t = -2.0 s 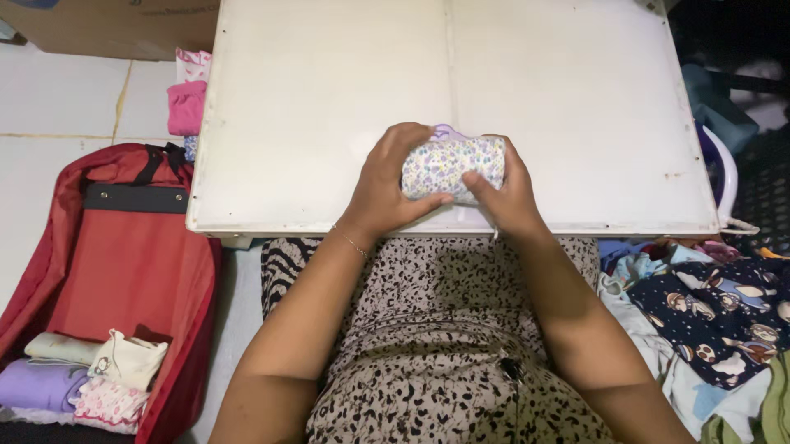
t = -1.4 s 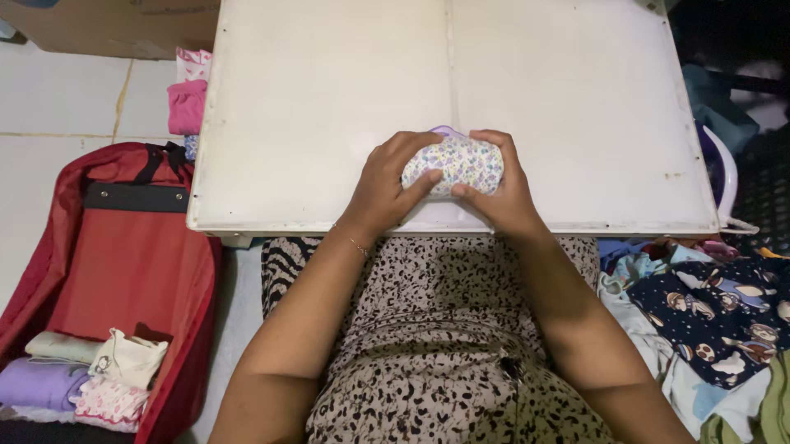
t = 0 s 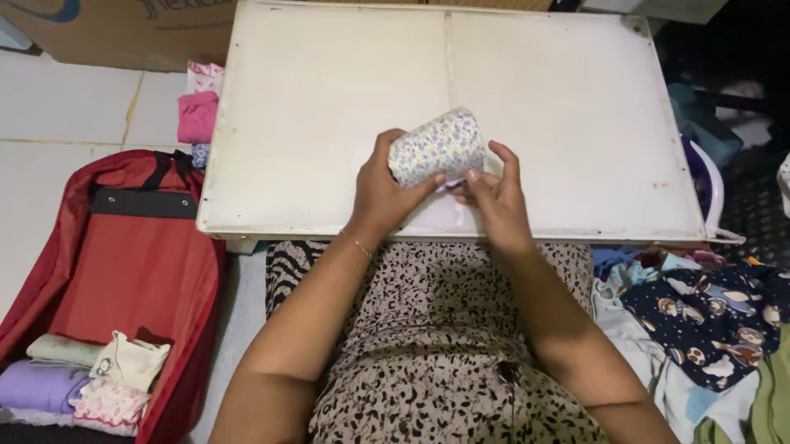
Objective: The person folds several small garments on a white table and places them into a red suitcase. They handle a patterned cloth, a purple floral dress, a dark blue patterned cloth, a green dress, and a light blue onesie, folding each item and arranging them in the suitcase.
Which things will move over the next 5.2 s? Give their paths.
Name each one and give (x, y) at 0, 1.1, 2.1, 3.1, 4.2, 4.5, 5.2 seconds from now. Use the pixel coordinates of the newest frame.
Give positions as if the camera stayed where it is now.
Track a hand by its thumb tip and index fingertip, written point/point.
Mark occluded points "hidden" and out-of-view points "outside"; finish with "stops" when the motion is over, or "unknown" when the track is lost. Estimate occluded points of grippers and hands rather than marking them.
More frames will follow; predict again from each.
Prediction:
rolled purple floral dress: (436, 148) (253, 284) outside outside outside stops
dark blue patterned cloth: (704, 321) (704, 321) (704, 321) (704, 321) (704, 321) (704, 321) (751, 336)
left hand: (444, 179)/(409, 133) (336, 273)/(304, 197) outside outside (188, 214)/(177, 196) (436, 218)/(436, 194) (581, 292)/(597, 261)
right hand: (476, 169)/(494, 142) (327, 257)/(332, 167) (127, 340)/(87, 298) outside (379, 202)/(366, 194) (554, 224)/(545, 219) (756, 353)/outside

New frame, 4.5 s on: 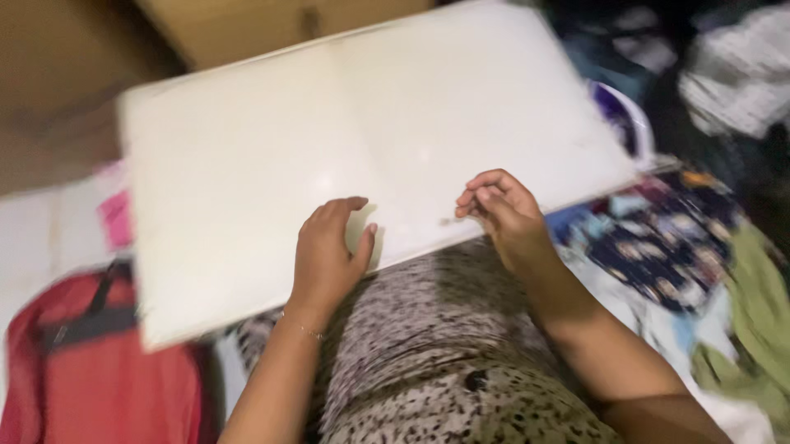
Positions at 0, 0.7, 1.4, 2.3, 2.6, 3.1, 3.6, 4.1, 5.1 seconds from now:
dark blue patterned cloth: (667, 247) (671, 224) (556, 121) (285, 197) (287, 235) (291, 273) (291, 280) (286, 284) (333, 227)
left hand: (371, 226)/(363, 202) (526, 241)/(529, 208) (445, 218)/(437, 177) (308, 224)/(302, 211) (317, 252)/(307, 203) (287, 262)/(252, 254) (297, 259)/(269, 255) (310, 261)/(302, 239) (309, 269)/(311, 267)
right hand: (480, 190)/(471, 188) (686, 235)/(729, 232) (597, 127)/(607, 126) (354, 193)/(349, 170) (358, 220)/(342, 224) (368, 226)/(380, 209) (366, 235)/(346, 201) (376, 234)/(354, 238) (447, 130)/(451, 144)

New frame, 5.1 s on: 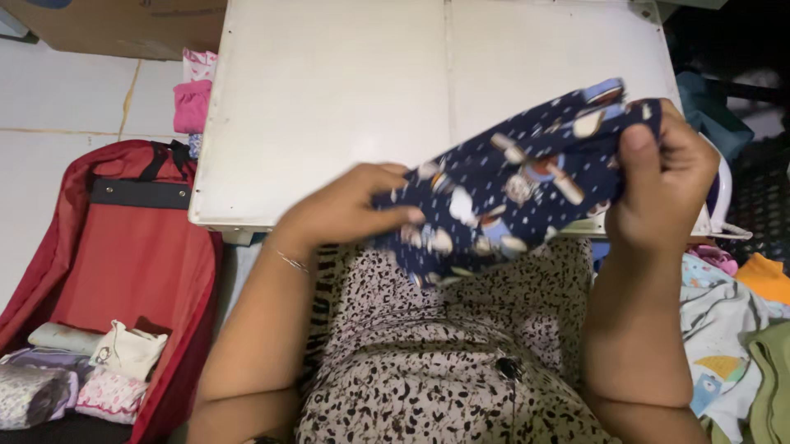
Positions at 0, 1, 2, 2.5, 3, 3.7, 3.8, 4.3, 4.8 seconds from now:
dark blue patterned cloth: (506, 187) (445, 163) (438, 134) (437, 136) (439, 133) (445, 127) (444, 126) (441, 125) (432, 131)
left hand: (422, 222)/(418, 221) (370, 104)/(378, 99) (442, 234)/(439, 191) (430, 233)/(441, 197) (435, 195)/(432, 178) (428, 178)/(430, 167) (426, 176)/(430, 167) (430, 175)/(429, 150) (416, 150)/(413, 147)
right hand: (635, 137)/(618, 154) (524, 159)/(528, 139) (450, 230)/(454, 196) (483, 214)/(471, 196) (449, 221)/(458, 172) (461, 175)/(460, 167) (451, 191)/(455, 170) (459, 174)/(461, 161) (467, 185)/(470, 171)

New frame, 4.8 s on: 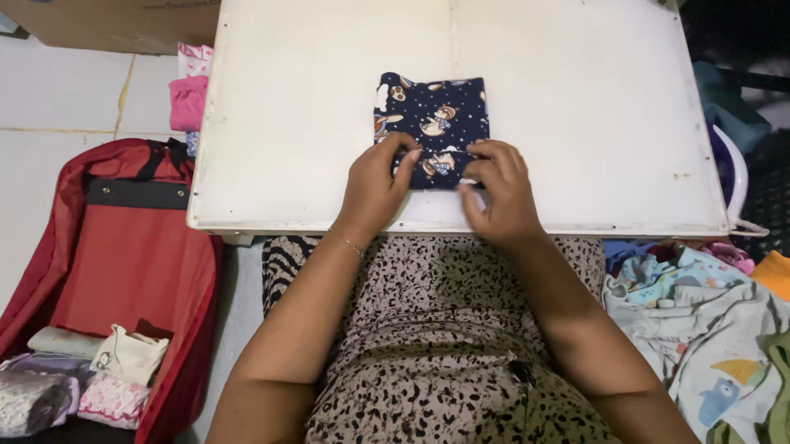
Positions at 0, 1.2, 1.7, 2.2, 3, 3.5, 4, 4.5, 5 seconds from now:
dark blue patterned cloth: (432, 133) (439, 148) (433, 153) (445, 157) (443, 157) (449, 163) (451, 140) (370, 170) (187, 254)
left hand: (415, 152)/(413, 150) (439, 194)/(427, 154) (436, 177)/(411, 157) (442, 187)/(416, 134) (433, 173)/(407, 125) (425, 180)/(424, 132) (437, 177)/(428, 167) (391, 188)/(364, 153) (216, 253)/(142, 226)
right hand: (469, 188)/(471, 173) (459, 181)/(466, 153) (464, 195)/(465, 156) (476, 176)/(481, 149) (459, 181)/(469, 153) (464, 192)/(475, 141) (473, 173)/(486, 142) (399, 224)/(407, 180) (262, 318)/(219, 257)

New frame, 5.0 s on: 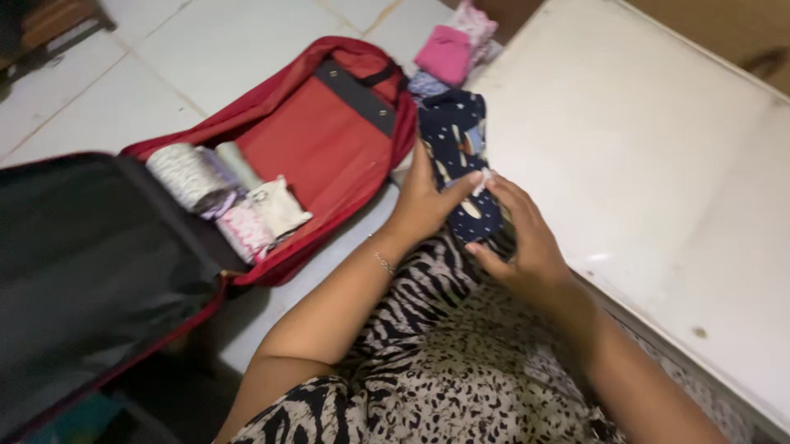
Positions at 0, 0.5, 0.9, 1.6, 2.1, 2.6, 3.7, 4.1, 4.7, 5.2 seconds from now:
dark blue patterned cloth: (459, 163) (235, 151) (153, 145) (155, 148) (172, 149) (174, 150) hidden hidden hidden hidden
left hand: (476, 177)/(441, 120) (280, 154)/(245, 135) (207, 158)/(176, 124) (221, 171)/(203, 150) (225, 173)/(214, 158) (241, 181)/(216, 154) (720, 333)/(752, 312) (728, 405)/(778, 379) (733, 403)/(784, 384) (746, 395)/(777, 361)
right hand: (468, 248)/(489, 182) (365, 234)/(367, 173) (333, 235)/(333, 183) (327, 218)/(327, 181) (343, 224)/(341, 189) (351, 219)/(348, 188) outside outside outside outside

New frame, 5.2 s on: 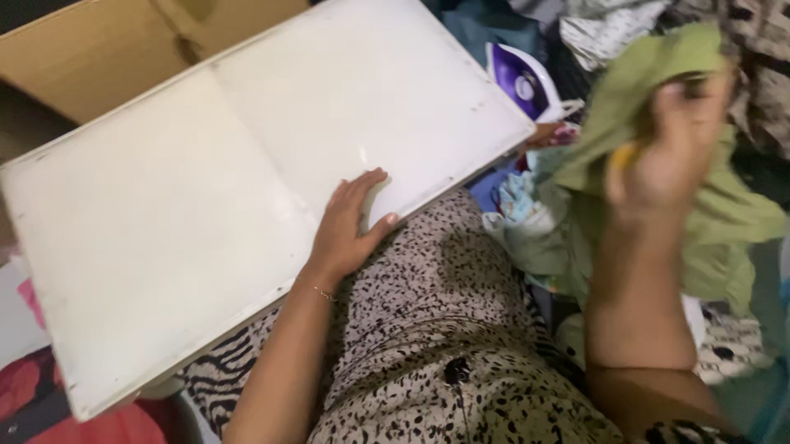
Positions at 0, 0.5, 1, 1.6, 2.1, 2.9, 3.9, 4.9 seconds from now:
green dress: (667, 173) (341, 198) (277, 255) (202, 250) (228, 227) (251, 217) (256, 193) (256, 193)
left hand: (394, 217)/(381, 177) (313, 249)/(281, 208) (161, 259)/(166, 243) outside outside (142, 298)/(137, 283) (91, 146)/outside (138, 352)/(144, 322)
right hand: (661, 90)/(693, 51) (269, 253)/(251, 236) (360, 250)/(347, 193) (407, 147)/(402, 115) (329, 69)/(327, 55) (415, 174)/(405, 167) (345, 81)/(349, 15) (345, 182)/(334, 128)

